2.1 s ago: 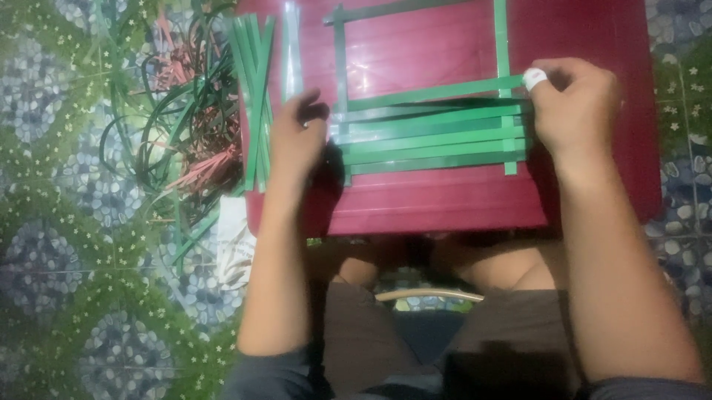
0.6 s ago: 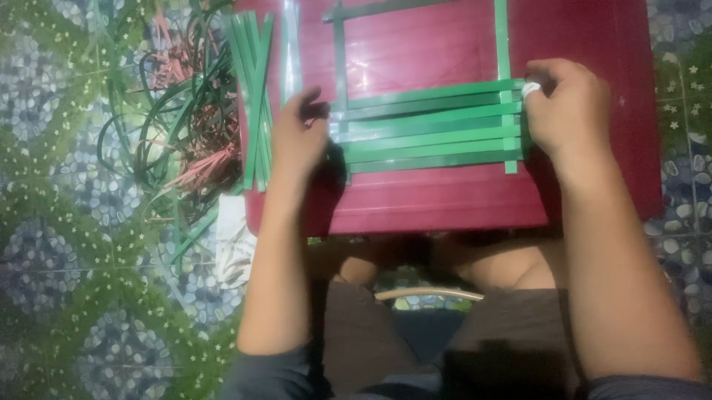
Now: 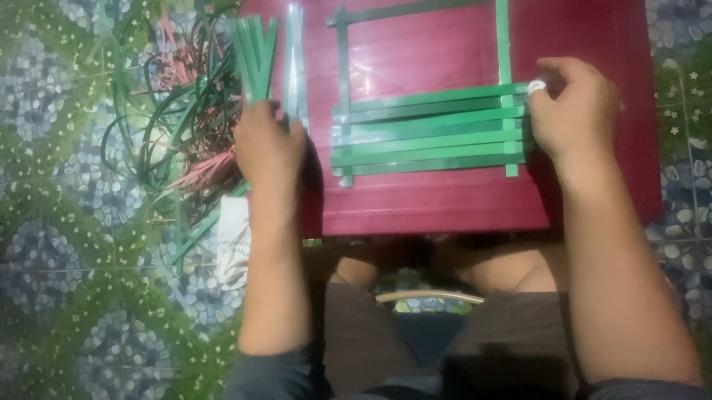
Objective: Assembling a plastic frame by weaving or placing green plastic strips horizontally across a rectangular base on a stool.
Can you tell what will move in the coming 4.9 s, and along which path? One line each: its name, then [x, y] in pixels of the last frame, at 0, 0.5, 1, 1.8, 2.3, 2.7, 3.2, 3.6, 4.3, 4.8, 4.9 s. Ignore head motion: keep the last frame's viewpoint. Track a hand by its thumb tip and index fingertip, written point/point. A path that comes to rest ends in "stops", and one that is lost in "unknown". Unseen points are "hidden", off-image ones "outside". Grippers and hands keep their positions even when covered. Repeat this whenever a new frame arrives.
dark green plastic strip: [296, 83] [298, 85] [308, 60] [438, 80] [392, 76] [399, 85] [405, 84] [410, 84] [424, 86] stops
left hand: [293, 123]/[277, 106] [292, 129]/[285, 112] [296, 107]/[297, 105] [332, 111]/[331, 110] [295, 93]/[309, 102] [309, 84]/[320, 101] [315, 80]/[321, 74] [321, 84]/[325, 72] [331, 90]/[323, 80] [321, 96]/[326, 83] [321, 99]/[325, 83]
right hand: [541, 85]/[540, 62] [540, 87]/[538, 65] [544, 76]/[543, 52] [551, 57]/[543, 59] [566, 59]/[554, 48] [567, 59]/[556, 47] [565, 61]/[557, 47] [562, 61]/[556, 46] [542, 77]/[542, 55] [538, 83]/[537, 58] [537, 82]/[536, 58]

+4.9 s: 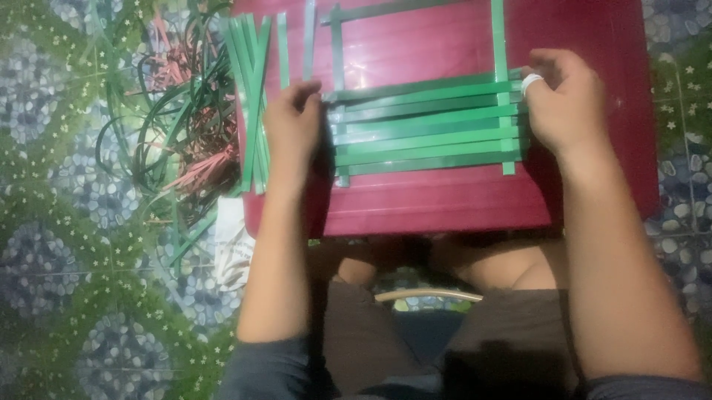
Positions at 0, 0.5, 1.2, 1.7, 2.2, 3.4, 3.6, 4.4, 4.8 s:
green plastic strip: [285, 76] [285, 76] [285, 76] [285, 76] [294, 94] [438, 94] [443, 92] [465, 57] [453, 61]
left hand: [314, 98]/[319, 82] [309, 113]/[320, 86] [313, 107]/[319, 85] [289, 120]/[270, 111] [288, 137]/[274, 121] [374, 135]/[377, 125] [373, 136]/[379, 123] [303, 101]/[310, 85] [310, 100]/[312, 83]
right hand: [533, 79]/[531, 55] [533, 77]/[533, 54] [535, 77]/[535, 52] [535, 78]/[538, 50] [536, 79]/[537, 52] [521, 66]/[525, 68] [524, 64]/[526, 53] [583, 34]/[575, 26] [569, 33]/[558, 25]

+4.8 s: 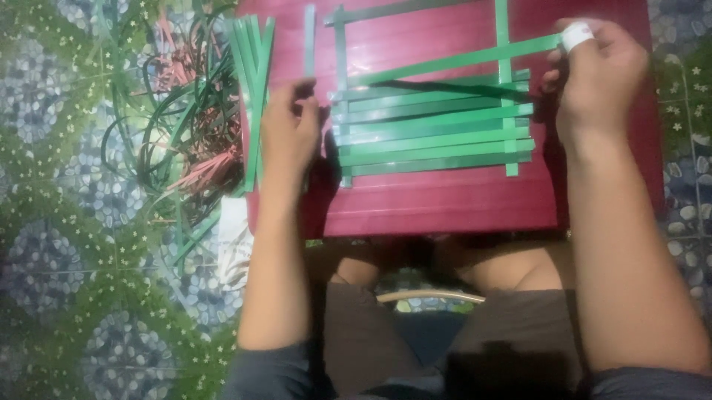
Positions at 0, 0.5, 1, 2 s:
green plastic strip: [456, 61] [445, 63] [429, 75] [430, 73]
left hand: [314, 101]/[315, 84] [317, 102]/[310, 71] [320, 118]/[314, 68] [323, 121]/[318, 68]
right hand: [573, 34]/[562, 26] [551, 39]/[539, 27] [528, 57]/[531, 40] [538, 66]/[538, 40]

